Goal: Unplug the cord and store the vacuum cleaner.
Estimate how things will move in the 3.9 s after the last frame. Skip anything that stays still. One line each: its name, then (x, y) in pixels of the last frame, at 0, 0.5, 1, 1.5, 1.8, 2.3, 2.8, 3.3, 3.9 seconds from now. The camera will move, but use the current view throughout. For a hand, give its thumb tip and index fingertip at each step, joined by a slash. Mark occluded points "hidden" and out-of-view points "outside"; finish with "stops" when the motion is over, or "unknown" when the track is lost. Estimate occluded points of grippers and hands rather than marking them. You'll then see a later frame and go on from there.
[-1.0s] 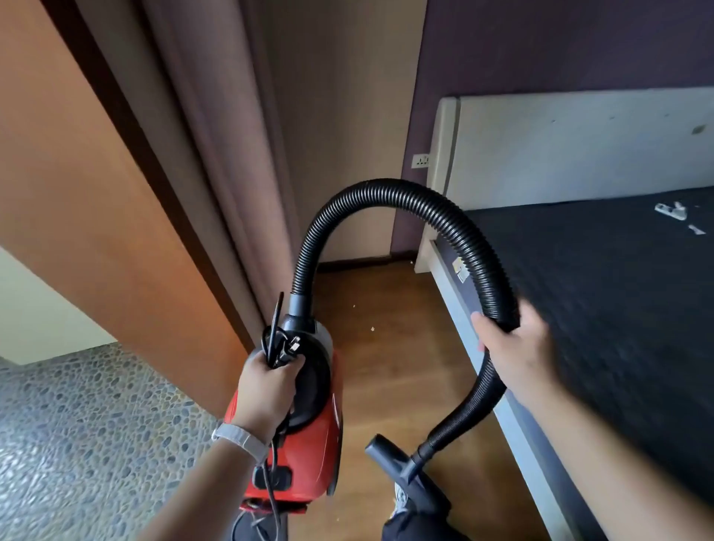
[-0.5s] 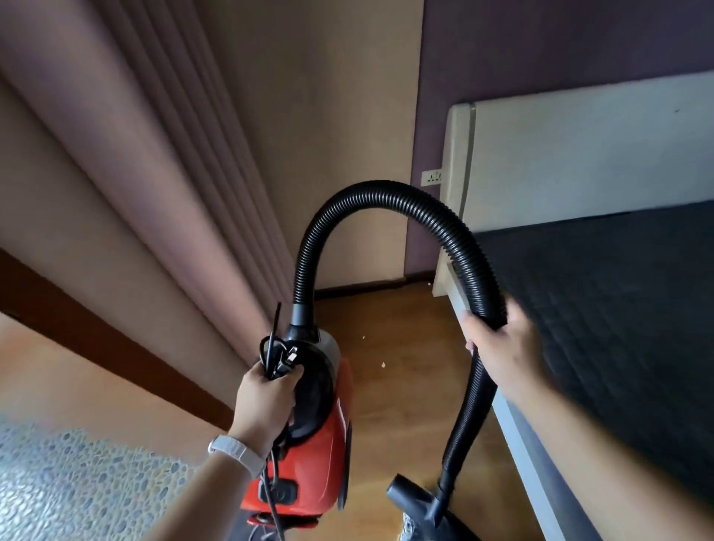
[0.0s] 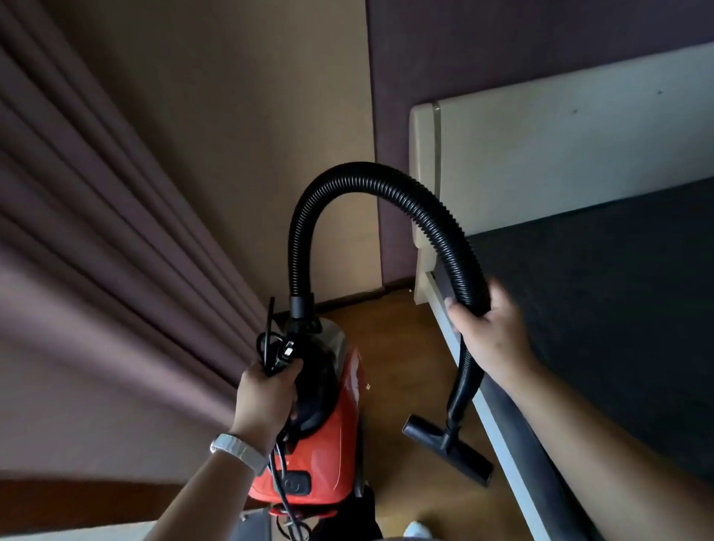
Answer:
red and black vacuum cleaner with hose: (315, 413) (330, 291) (345, 292) (367, 297) (367, 305) (366, 321) (366, 334) (368, 334) (368, 328)
left hand: (297, 360)/(293, 385) (324, 284)/(320, 291) (343, 293)/(342, 294) (359, 306)/(359, 302) (361, 310)/(360, 306) (362, 326)/(362, 323) (364, 336)/(365, 335) (367, 336)/(359, 334) (366, 336)/(353, 335)
right hand: (446, 301)/(458, 297) (405, 224)/(411, 215) (397, 232)/(401, 232) (400, 253)/(402, 250) (398, 266)/(400, 265) (392, 281)/(394, 279) (391, 299)/(394, 297) (396, 304)/(400, 302) (403, 304)/(407, 297)

